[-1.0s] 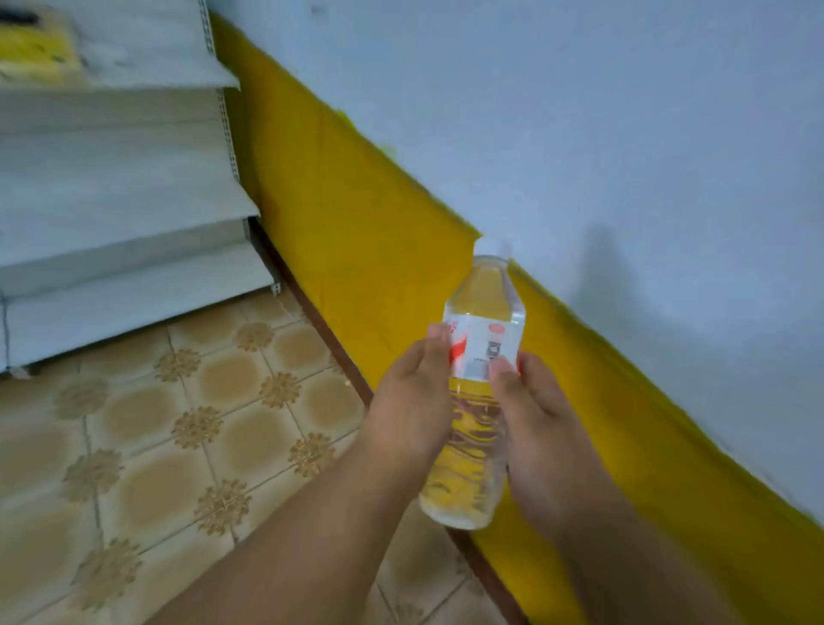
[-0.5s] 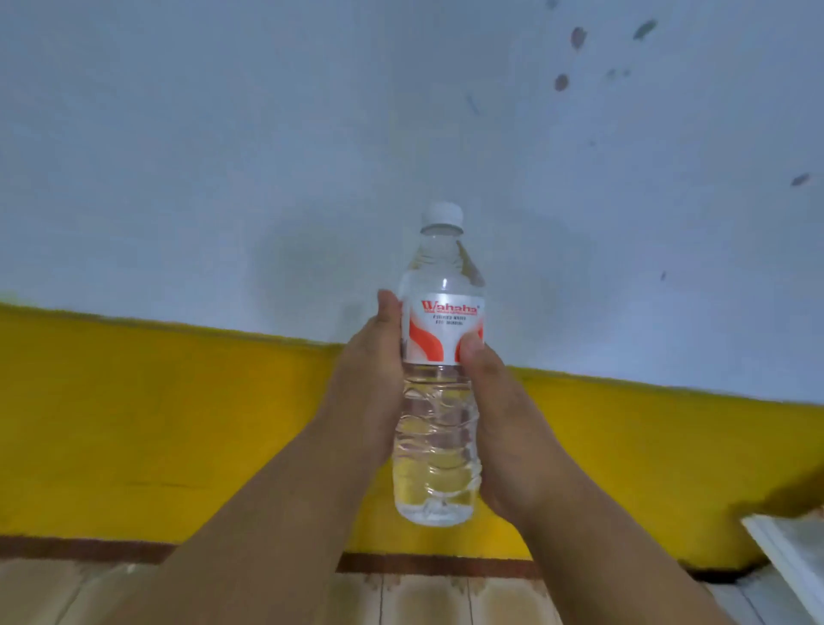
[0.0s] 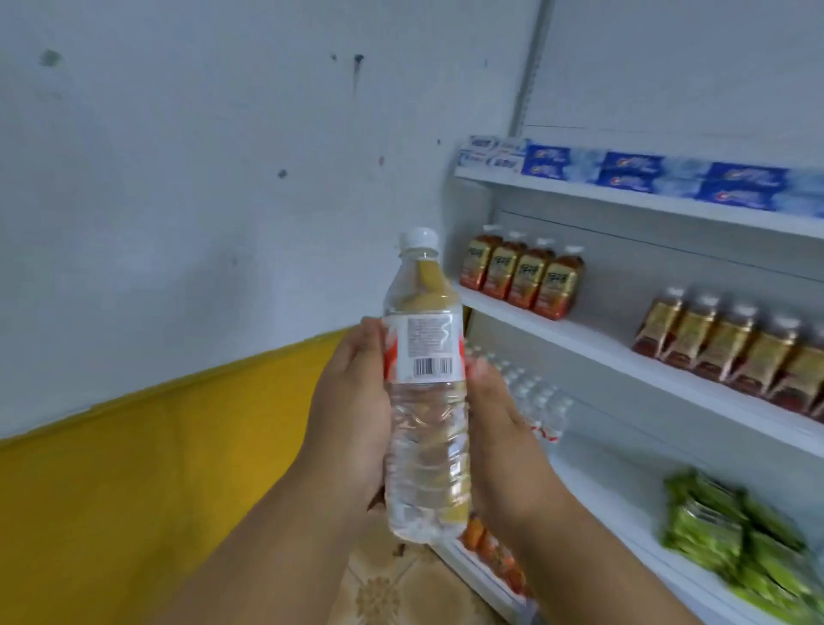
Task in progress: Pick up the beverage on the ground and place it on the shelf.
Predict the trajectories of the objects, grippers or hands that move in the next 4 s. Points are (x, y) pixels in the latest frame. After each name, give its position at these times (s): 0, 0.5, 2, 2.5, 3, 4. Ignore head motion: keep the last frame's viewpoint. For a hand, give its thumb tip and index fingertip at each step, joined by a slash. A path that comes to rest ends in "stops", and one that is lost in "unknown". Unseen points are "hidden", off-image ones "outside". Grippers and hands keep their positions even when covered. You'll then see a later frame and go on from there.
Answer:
clear water bottle with red and white label: (425, 387) (723, 493) (603, 443) (593, 419) (585, 401) (580, 403)
left hand: (377, 312)/(417, 332) (737, 417)/(683, 420) (582, 413)/(582, 400) (566, 403)/(571, 393) (555, 400)/(557, 390) (563, 399)/(565, 388)
right hand: (474, 353)/(420, 372) (760, 501)/(700, 477) (611, 422)/(622, 431) unknown

